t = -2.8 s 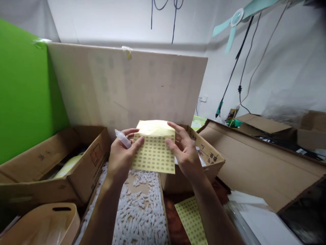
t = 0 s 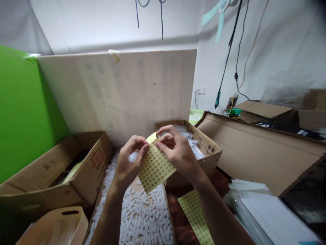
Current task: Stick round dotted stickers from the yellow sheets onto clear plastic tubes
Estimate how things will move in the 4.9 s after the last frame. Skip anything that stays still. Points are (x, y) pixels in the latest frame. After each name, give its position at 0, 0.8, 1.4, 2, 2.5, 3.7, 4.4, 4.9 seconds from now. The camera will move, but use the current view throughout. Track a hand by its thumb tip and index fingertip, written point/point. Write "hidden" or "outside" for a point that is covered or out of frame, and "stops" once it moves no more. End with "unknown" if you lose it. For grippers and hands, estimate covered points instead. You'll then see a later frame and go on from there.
yellow dotted sticker sheet: (155, 165) (155, 170) (156, 171) (156, 183) (159, 187) (159, 192) (162, 196) (164, 196)
clear plastic tube: (133, 157) (135, 156) (136, 156) (129, 150) (134, 152) (131, 153) (133, 154) (137, 156)
left hand: (149, 145)/(147, 148) (154, 146)/(151, 150) (154, 146)/(151, 150) (124, 134)/(138, 138) (130, 135)/(141, 144) (131, 134)/(140, 142) (132, 136)/(137, 143) (140, 138)/(152, 143)
right hand: (156, 143)/(155, 136) (154, 148)/(153, 151) (153, 149)/(154, 151) (148, 158)/(149, 159) (147, 157)/(146, 160) (148, 158)/(148, 160) (146, 157)/(144, 157) (143, 163)/(142, 161)

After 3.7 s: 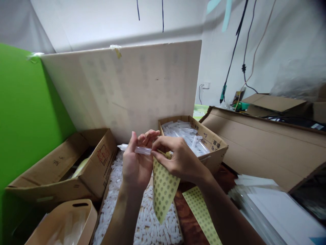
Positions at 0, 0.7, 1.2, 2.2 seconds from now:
yellow dotted sticker sheet: (165, 186) (168, 190) (170, 190) (163, 175)
left hand: (135, 130)/(145, 138) (137, 132)/(142, 139) (145, 134)/(157, 138) (156, 144)/(161, 138)
right hand: (154, 154)/(153, 156) (151, 152)/(149, 153) (149, 158)/(147, 157) (155, 148)/(151, 150)

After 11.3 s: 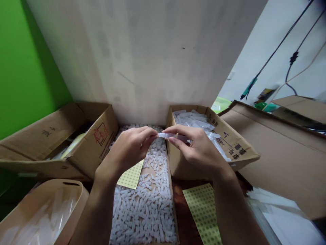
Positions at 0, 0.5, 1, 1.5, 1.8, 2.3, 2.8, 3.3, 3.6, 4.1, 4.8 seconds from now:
clear plastic tube: (176, 137) (178, 141) (184, 134) (184, 134) (184, 134) (184, 132) (190, 134) (191, 135) (190, 136) (183, 138) (191, 126)
small white nozzle tip: (161, 135) (165, 140) (172, 133) (173, 134) (172, 135) (171, 134) hidden hidden hidden hidden hidden
small translucent plastic cap: hidden hidden hidden (155, 146) (151, 139) (160, 131) (174, 138) (170, 137) (169, 137) (170, 138) (177, 135)
left hand: (155, 138)/(156, 139) (159, 140)/(162, 145) (155, 148)/(157, 149) (156, 147)/(155, 147) (154, 140)/(158, 139) (167, 135)/(166, 132) (178, 144)/(181, 133) (170, 131)/(169, 142) (179, 142)/(172, 137) (171, 140)/(171, 141) (137, 163)/(134, 154)
right hand: (170, 138)/(162, 135) (171, 142)/(170, 143) (177, 136)/(174, 134) (181, 135)/(172, 133) (181, 136)/(175, 134) (176, 135)/(174, 132) (182, 129)/(183, 133) (180, 136)/(186, 134) (179, 134)/(184, 135) (177, 132)/(186, 141) (183, 124)/(182, 126)

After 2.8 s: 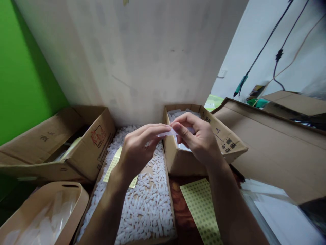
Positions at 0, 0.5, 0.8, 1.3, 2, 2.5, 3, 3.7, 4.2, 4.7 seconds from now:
yellow dotted sticker sheet: (116, 168) (116, 168) (116, 168) (116, 168) (128, 174) (131, 155) (155, 139) (157, 159) (157, 163) (157, 164)
clear plastic tube: (179, 130) (179, 130) (179, 131) (172, 134) (179, 122) (175, 127) (177, 132) (174, 137) stops
left hand: (168, 139)/(170, 129) (159, 128)/(161, 138) (168, 137)/(163, 134) (162, 136)/(163, 137) (135, 163)/(131, 154) (133, 143)/(132, 147) (153, 131)/(154, 122) (156, 135)/(159, 137) stops
right hand: (171, 125)/(173, 129) (170, 132)/(176, 130) (169, 130)/(174, 132) (166, 128)/(176, 136) (172, 121)/(172, 123) (162, 128)/(165, 135) (159, 133)/(158, 138) (162, 137)/(154, 138) (165, 141)/(155, 142) (166, 141)/(154, 142)

